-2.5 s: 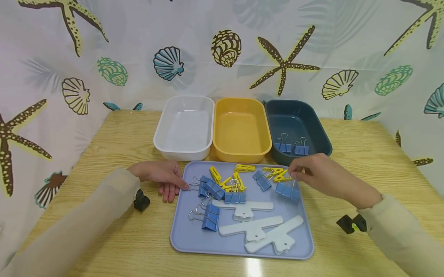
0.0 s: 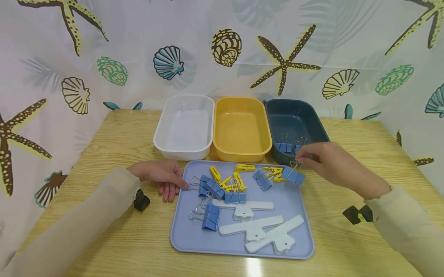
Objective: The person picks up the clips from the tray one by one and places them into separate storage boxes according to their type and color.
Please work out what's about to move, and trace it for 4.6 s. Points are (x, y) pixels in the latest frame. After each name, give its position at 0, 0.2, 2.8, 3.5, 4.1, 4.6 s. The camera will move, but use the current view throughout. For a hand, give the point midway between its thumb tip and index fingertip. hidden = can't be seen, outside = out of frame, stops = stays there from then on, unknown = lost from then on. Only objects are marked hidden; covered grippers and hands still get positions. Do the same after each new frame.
blue binder clip: (293, 175) (295, 173) (301, 159) (303, 154) (302, 149) (302, 146)
right hand: (295, 162) (297, 160) (303, 146) (304, 141) (305, 136) (305, 134)

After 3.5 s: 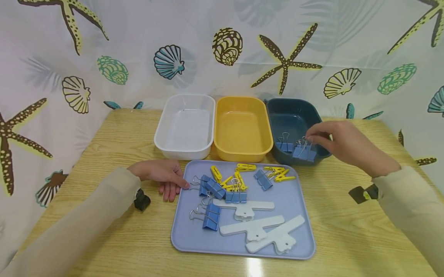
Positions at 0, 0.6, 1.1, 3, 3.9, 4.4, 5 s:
blue binder clip: (304, 154) (303, 148) (304, 145) (305, 137) (308, 132) stops
right hand: (305, 141) (306, 136) (306, 134) (307, 127) (310, 121) stops

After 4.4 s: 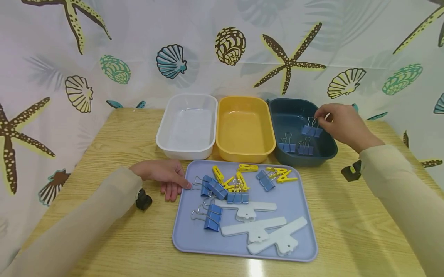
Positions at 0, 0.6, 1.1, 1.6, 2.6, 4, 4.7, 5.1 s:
blue binder clip: (312, 132) (309, 132) (309, 133) (308, 133) (306, 142) stops
right hand: (314, 120) (311, 121) (311, 121) (309, 122) (305, 129) stops

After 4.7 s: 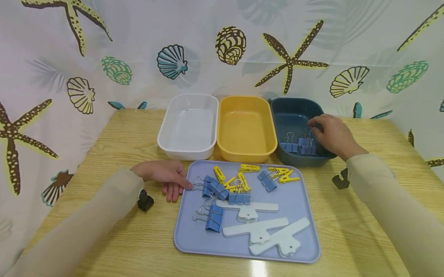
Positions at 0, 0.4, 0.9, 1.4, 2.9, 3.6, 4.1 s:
right hand: (308, 128) (308, 127) (307, 128) (305, 130) (297, 137) (293, 140) (290, 144)

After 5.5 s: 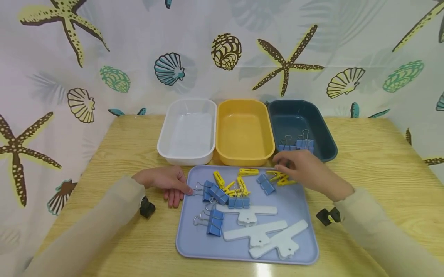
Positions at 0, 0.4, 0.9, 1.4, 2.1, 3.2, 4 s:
blue binder clip: (266, 184) (266, 184) (266, 184) (269, 186) (270, 187) (275, 182) (284, 168)
right hand: (274, 166) (271, 169) (270, 175) (270, 177) (273, 177) (278, 173) (284, 160)

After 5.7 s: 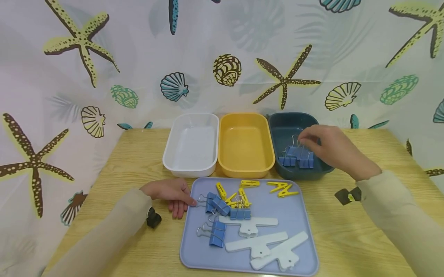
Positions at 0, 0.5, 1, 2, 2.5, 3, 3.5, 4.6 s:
blue binder clip: (296, 152) (296, 146) (294, 145) (293, 144) (291, 141) (288, 144) (286, 149) (285, 153)
right hand: (298, 143) (297, 139) (294, 137) (292, 134) (290, 132) (287, 135) (286, 140) (283, 143)

